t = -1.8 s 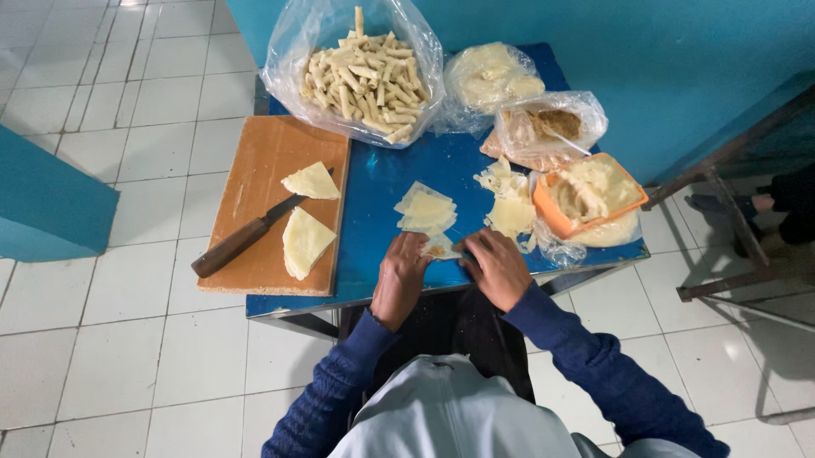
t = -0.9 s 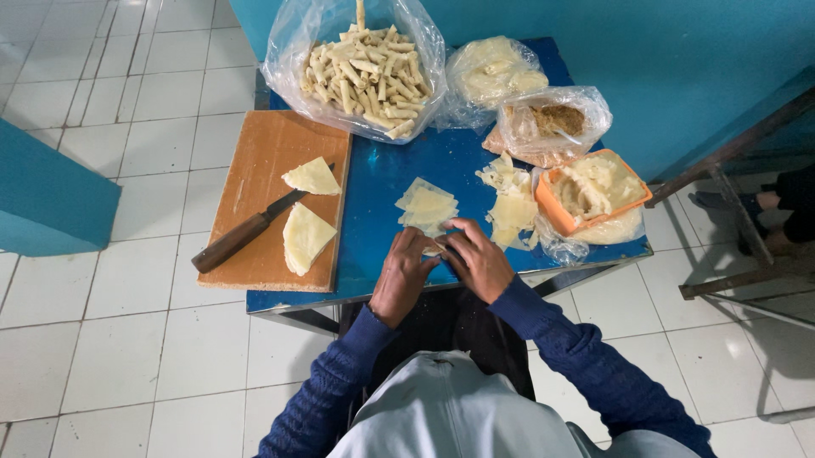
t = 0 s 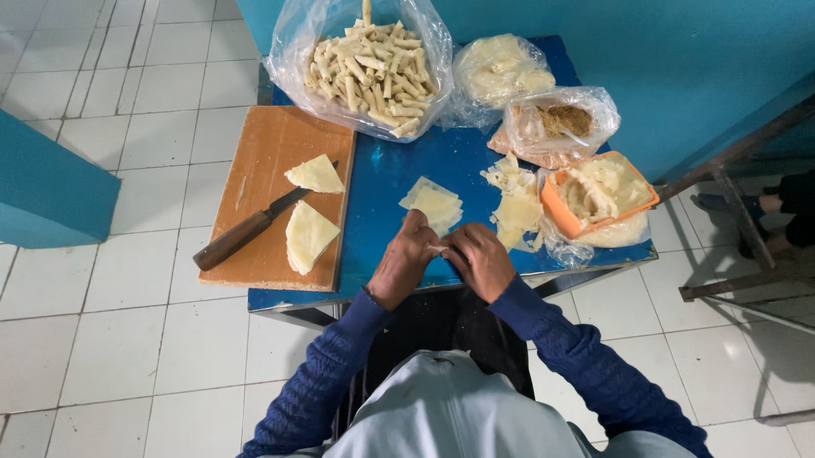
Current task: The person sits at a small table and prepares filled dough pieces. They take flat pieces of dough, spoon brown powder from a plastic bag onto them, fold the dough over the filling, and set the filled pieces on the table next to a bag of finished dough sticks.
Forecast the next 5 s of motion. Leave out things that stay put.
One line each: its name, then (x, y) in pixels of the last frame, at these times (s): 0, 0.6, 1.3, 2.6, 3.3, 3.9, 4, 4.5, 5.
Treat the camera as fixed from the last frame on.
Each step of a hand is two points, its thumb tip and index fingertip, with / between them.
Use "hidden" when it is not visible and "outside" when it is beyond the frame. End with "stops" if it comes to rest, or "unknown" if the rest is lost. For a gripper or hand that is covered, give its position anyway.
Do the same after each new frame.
white plastic spoon: hidden hidden hidden hidden (572, 129) (578, 128) (580, 126) (463, 192) (446, 213)
thin dough wrapper: (438, 248) (438, 245) (445, 233) hidden hidden hidden hidden hidden hidden
left hand: (443, 250)/(435, 246) (439, 248)/(436, 240) (434, 235)/(433, 229) (419, 226)/(405, 211) (416, 221)/(407, 213) (415, 219)/(411, 209) (415, 218)/(411, 206) (418, 219)/(405, 199) (418, 225)/(408, 221)
right hand: (444, 249)/(447, 242) (446, 243)/(450, 239) (469, 246)/(453, 228) (551, 76)/(552, 87) (588, 134)/(588, 132) (596, 132)/(596, 129) (599, 132)/(598, 128) (491, 193)/(486, 191) (479, 216)/(475, 210)

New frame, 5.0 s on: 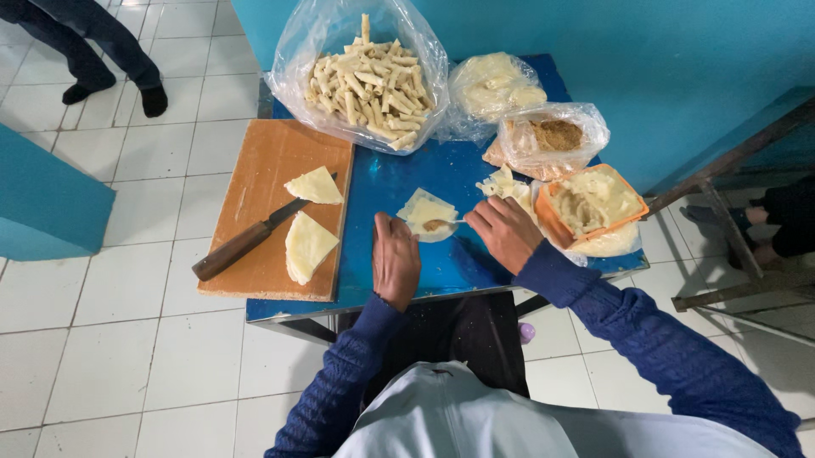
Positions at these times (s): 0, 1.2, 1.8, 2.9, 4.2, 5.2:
white plastic spoon: (443, 224) (562, 137) stops
left hand: (415, 236)/(405, 232) (418, 234)/(415, 225) (428, 230)/(423, 216) (426, 217)/(428, 216) (426, 226)/(427, 220) (415, 227)/(406, 208)
right hand: (474, 227)/(471, 222) (457, 225)/(461, 221) (454, 230)/(449, 217) (443, 222)/(439, 215) (443, 221)/(437, 214) (432, 208)/(415, 181)

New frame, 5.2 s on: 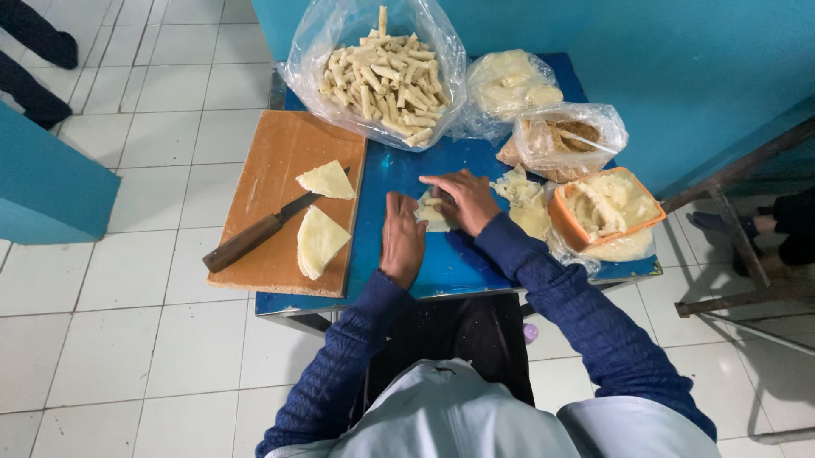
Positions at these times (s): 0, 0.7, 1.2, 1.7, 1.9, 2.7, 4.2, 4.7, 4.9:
white plastic spoon: (578, 139) (578, 139) (578, 139) (587, 137) (588, 134) (533, 179) (584, 146) stops
thin dough wrapper: (434, 204) (440, 117) hidden hidden hidden hidden hidden hidden hidden
thin dough wrapper: (434, 220) (434, 220) (434, 220) (434, 220) (434, 220) (434, 220) (447, 210) stops
left hand: (424, 224)/(415, 205) (424, 220)/(417, 206) (424, 222)/(413, 222) (423, 219)/(419, 214) (424, 223)/(422, 211) (425, 223)/(413, 200) (432, 221)/(428, 199) (440, 238)/(437, 208) (441, 237)/(438, 207)
right hand: (440, 205)/(425, 178) (448, 108)/(451, 124) (577, 124)/(583, 122) (597, 136)/(604, 135) (598, 128)/(598, 130) (550, 186)/(543, 181) (513, 179)/(512, 176) (464, 212)/(468, 209) (465, 211)/(462, 201)

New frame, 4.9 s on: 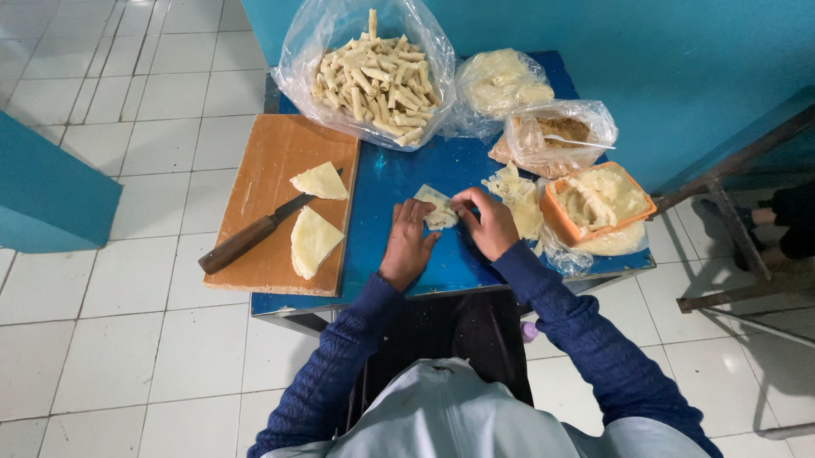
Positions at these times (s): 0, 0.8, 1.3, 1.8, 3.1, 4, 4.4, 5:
white plastic spoon: (576, 141) (576, 141) (576, 141) (576, 141) (576, 141) (567, 143) (564, 143) (570, 124)
thin dough wrapper: (438, 210) (436, 207) (438, 206) (436, 205) (430, 193) hidden hidden hidden
thin dough wrapper: hidden hidden hidden hidden (430, 209) (443, 202) (434, 233) (427, 241)
left hand: (437, 236)/(433, 207) (440, 235)/(436, 212) (427, 207)/(431, 205) (433, 214)/(432, 210) (415, 210)/(412, 202) (428, 198)/(424, 195) (416, 235)/(408, 213) (406, 247)/(399, 219)
right hand: (460, 210)/(457, 200) (455, 213)/(456, 206) (447, 206)/(444, 202) (444, 217)/(444, 210) (450, 188)/(426, 167) (487, 51)/(475, 34) (584, 151)/(588, 149) (601, 125)/(590, 135)

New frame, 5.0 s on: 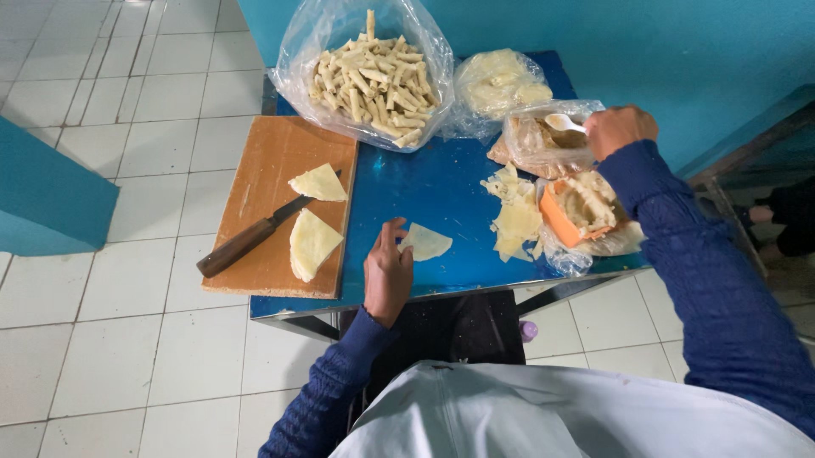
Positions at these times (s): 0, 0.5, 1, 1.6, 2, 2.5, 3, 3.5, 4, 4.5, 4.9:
white plastic spoon: (568, 123) (571, 133) (484, 193) (433, 244) (456, 225) (579, 139) stops
left hand: (406, 248)/(398, 220) (402, 253)/(389, 217) (405, 248)/(386, 215) (410, 246)/(385, 214) (413, 247)/(395, 214) (422, 259)/(407, 226) (425, 265)/(415, 232) (427, 265)/(419, 237) (415, 236)/(416, 236) (421, 253)/(417, 241) (419, 241)/(415, 240)
right hand: (599, 125)/(588, 134) (584, 134)/(577, 136) (513, 203)/(508, 197) (475, 249)/(455, 234) (484, 235)/(477, 219) (524, 181)/(510, 169) (453, 238)/(456, 234) (443, 249)/(438, 243) (430, 230)/(431, 229) (432, 248)/(430, 236) (429, 241)/(426, 234)

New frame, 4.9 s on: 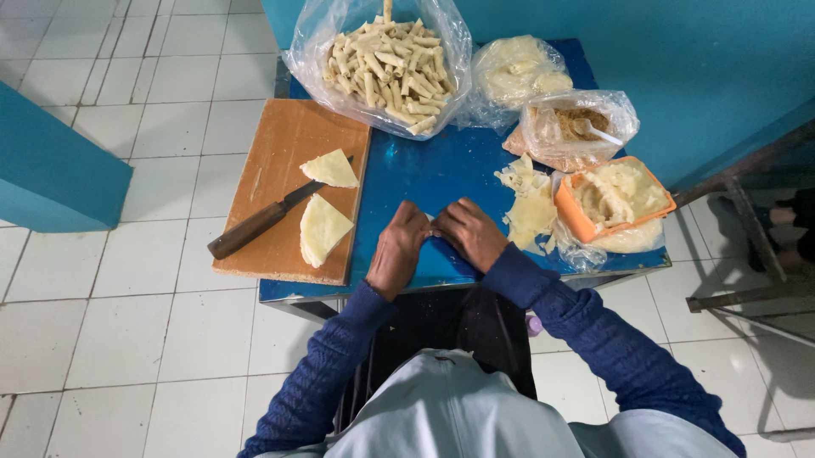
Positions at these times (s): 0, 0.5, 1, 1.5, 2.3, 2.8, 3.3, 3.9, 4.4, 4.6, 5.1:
thin dough wrapper: (430, 226) (424, 222) (423, 202) hidden hidden hidden hidden hidden hidden hidden hidden
stack of dough wedges: (322, 229) (322, 229) (327, 225) (347, 227) (425, 242) (422, 248) (411, 233) (410, 252) (414, 254) (421, 253) (421, 252)
thin dough wrapper: hidden hidden hidden hidden (439, 221) (449, 225) (467, 160) (436, 203) stops
left hand: (428, 231)/(424, 230) (406, 225)/(410, 221) (320, 228)/(298, 231) (350, 227)/(326, 216) (418, 239)/(412, 226) (407, 243)/(411, 233) (403, 249)/(403, 233) (392, 264)/(376, 236) (411, 261)/(391, 244) (426, 255)/(393, 233) (416, 253)/(407, 239)
right hand: (438, 231)/(435, 224) (446, 232)/(429, 209) (431, 202)/(420, 190) (363, 220)/(368, 211) (454, 226)/(448, 223) (469, 229)/(457, 218) (466, 150)/(467, 149) (444, 215)/(444, 203) (431, 246)/(430, 242) (440, 238)/(434, 238) (460, 223)/(456, 223)

